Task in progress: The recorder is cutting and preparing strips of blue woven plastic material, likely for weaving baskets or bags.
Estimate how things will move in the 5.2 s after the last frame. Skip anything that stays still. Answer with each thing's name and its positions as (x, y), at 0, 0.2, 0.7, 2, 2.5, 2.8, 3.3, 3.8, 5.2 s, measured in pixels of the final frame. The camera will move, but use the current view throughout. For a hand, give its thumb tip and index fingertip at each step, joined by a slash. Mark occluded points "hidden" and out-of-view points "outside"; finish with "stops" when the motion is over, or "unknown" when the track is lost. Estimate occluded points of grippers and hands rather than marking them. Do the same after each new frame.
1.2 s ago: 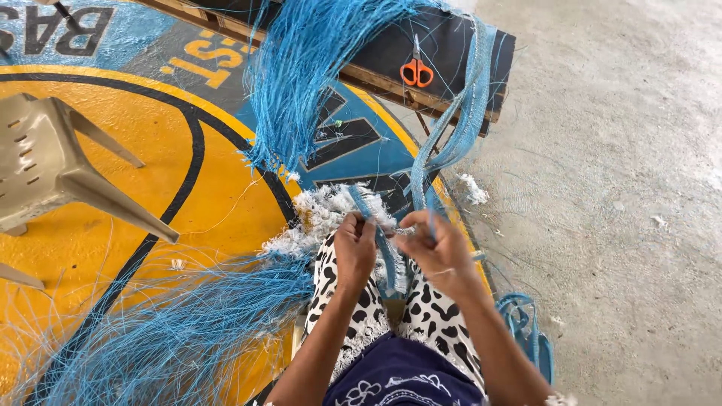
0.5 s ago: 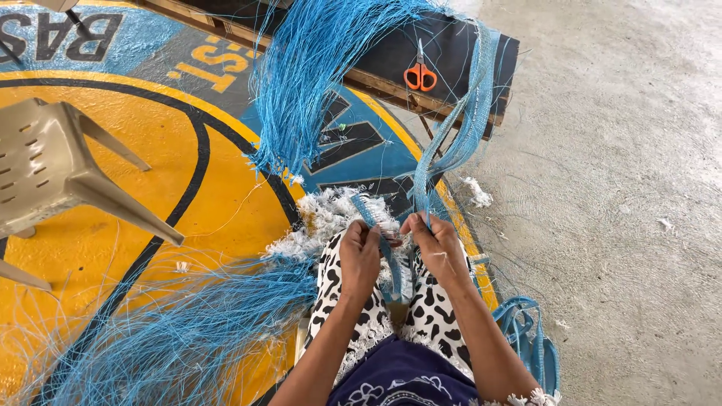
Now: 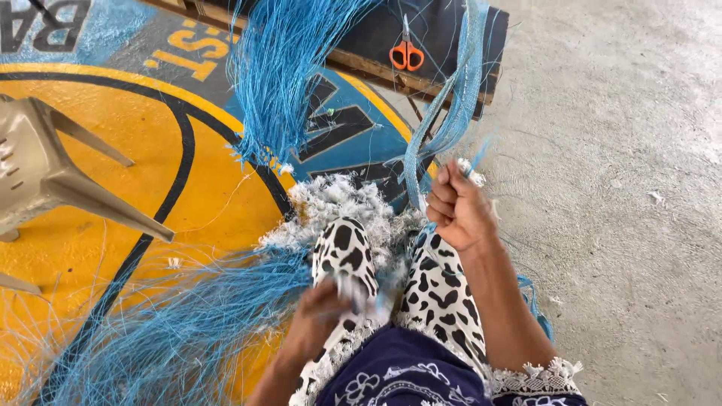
frayed blue plastic strip (strand bundle): (420, 239) (399, 262) (337, 245) (346, 239) (343, 238) (337, 233) (344, 232) (344, 239) (228, 167)
left hand: (345, 300)/(359, 297) (323, 377)/(336, 368) (319, 253)/(336, 253) (339, 247)/(353, 267) (336, 245)/(350, 266) (334, 241)/(349, 259) (337, 242)/(351, 260) (340, 244)/(351, 264) outside
right hand: (458, 160)/(445, 181) (430, 152)/(419, 185) (333, 290)/(335, 274) (349, 221)/(334, 211) (350, 232)/(331, 198) (369, 217)/(362, 175) (360, 222)/(346, 196) (363, 228)/(347, 196) (482, 111)/(471, 123)

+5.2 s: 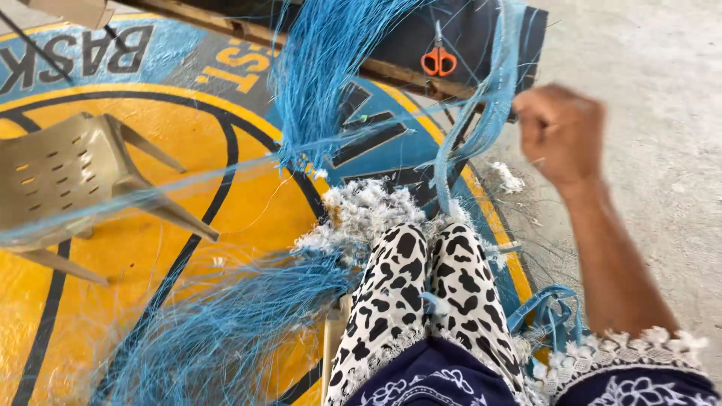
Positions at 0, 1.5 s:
frayed blue plastic strip (strand bundle): (271, 160) (376, 235)
left hand: (73, 262)/(68, 253) (374, 237)/(373, 251)
right hand: (528, 100)/(516, 114) (384, 253)/(379, 255)

